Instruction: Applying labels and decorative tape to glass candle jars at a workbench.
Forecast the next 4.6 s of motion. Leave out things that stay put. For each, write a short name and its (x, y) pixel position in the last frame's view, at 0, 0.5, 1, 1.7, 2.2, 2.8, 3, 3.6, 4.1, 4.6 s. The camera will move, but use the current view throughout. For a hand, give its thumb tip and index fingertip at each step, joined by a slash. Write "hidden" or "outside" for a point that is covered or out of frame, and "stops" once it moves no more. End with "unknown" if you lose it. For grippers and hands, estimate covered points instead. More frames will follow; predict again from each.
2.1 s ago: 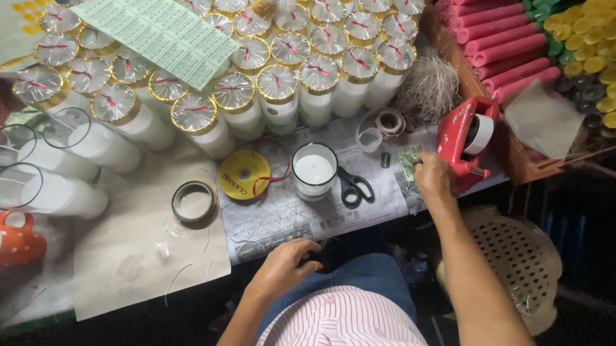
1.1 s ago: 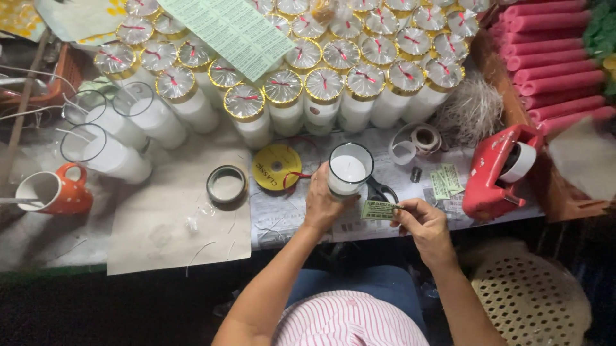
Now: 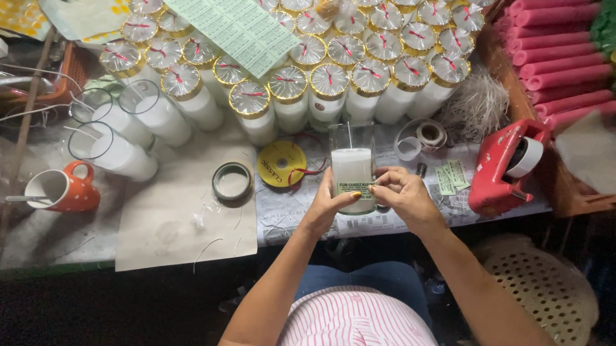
glass jar with white candle: (352, 170) (337, 167) (342, 168) (344, 172) (335, 173) (339, 173) (340, 172) (354, 170) (360, 168) (349, 167)
small green printed label: (354, 190) (342, 190) (347, 192) (351, 195) (342, 197) (360, 190) (361, 186) (381, 184) (386, 180) (386, 179)
left hand: (360, 195)/(346, 163) (344, 192)/(333, 165) (350, 194)/(338, 162) (356, 198)/(339, 168) (345, 200)/(334, 171) (353, 199)/(334, 163) (355, 193)/(337, 161) (371, 197)/(348, 161) (380, 196)/(355, 158) (382, 194)/(362, 153)
right hand: (370, 188)/(372, 189) (540, 197)/(540, 194) (528, 194)/(530, 196) (380, 195)/(385, 204) (360, 195)/(373, 188) (356, 213)/(366, 161) (400, 203)/(410, 161) (518, 191)/(518, 190) (488, 214)/(489, 215) (395, 197)/(389, 208)

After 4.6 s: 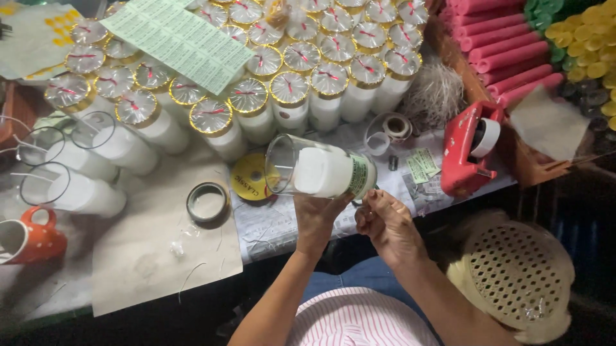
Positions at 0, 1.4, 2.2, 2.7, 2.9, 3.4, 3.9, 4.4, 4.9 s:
left hand: (356, 192)/(331, 155) (323, 199)/(297, 160) (371, 157)/(376, 154) (385, 174)/(388, 172) (392, 173)/(397, 165) (385, 134)/(386, 132) (375, 132)/(376, 133) (376, 141)/(377, 138) (380, 169)/(386, 163)
right hand: (371, 193)/(367, 204) (404, 143)/(402, 140) (396, 137)/(394, 134) (388, 135)/(390, 138) (391, 139)/(389, 135) (393, 134)/(388, 130) (391, 134)/(385, 130) (392, 137)/(390, 138) (390, 156)/(389, 155)

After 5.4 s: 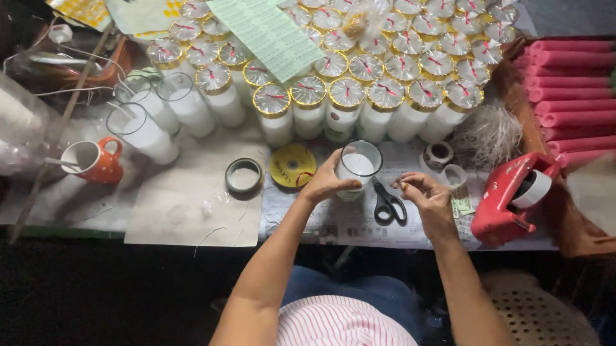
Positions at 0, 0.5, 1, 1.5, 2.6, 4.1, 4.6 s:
glass jar with white candle: (357, 168) (360, 185) (357, 186) (354, 187) (358, 168) (355, 163) (355, 163)
gold tape roll: (244, 178) (244, 178) (244, 178) (244, 178) (250, 171) (341, 217) (341, 220)
small round dark red sticker: (397, 183) (370, 176) (362, 175) (358, 178) hidden hidden hidden
left hand: (364, 187)/(350, 147) (356, 146)/(367, 162) (353, 148)/(360, 166) (352, 151)/(359, 167) (253, 183)/(252, 182) (330, 211)/(336, 211) (334, 213)/(339, 212)
right hand: (402, 184)/(403, 181) (378, 175)/(376, 176) (366, 176)/(366, 176) (362, 175)/(375, 166) (346, 187)/(375, 150) (359, 215)/(352, 214) (357, 217)/(353, 216)

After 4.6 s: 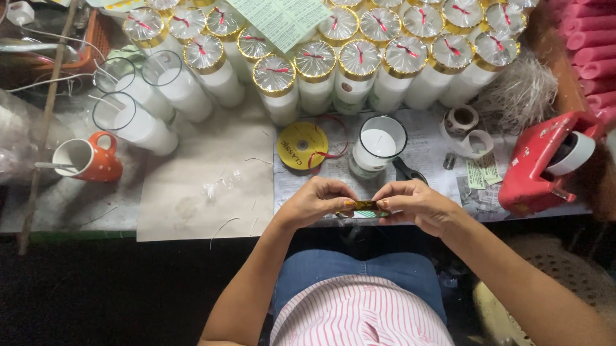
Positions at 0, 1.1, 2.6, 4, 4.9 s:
gold tape roll: (363, 209) (358, 196) (306, 140) (315, 132) (314, 133)
left hand: (356, 203)/(360, 202) (370, 216)/(367, 209) (327, 160)/(317, 161) (334, 157)/(324, 157) (334, 162)/(324, 160)
right hand: (381, 205)/(375, 203) (386, 190)/(383, 188) (411, 168)/(415, 169) (411, 148)/(417, 149) (373, 169)/(407, 128)

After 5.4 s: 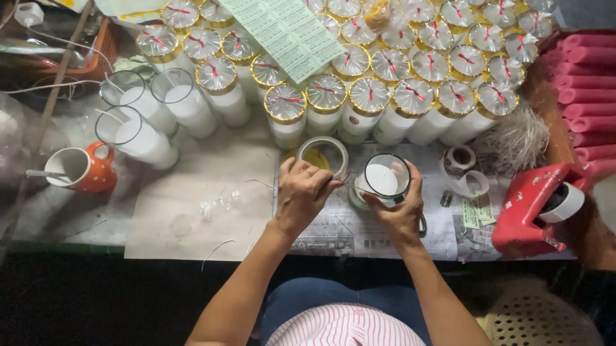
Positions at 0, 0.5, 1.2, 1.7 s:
gold tape roll: (321, 160) (341, 150) (337, 185) (327, 157)
left hand: (341, 183)/(332, 180) (357, 174)/(349, 170) (369, 198)/(352, 202) (347, 185)/(333, 179)

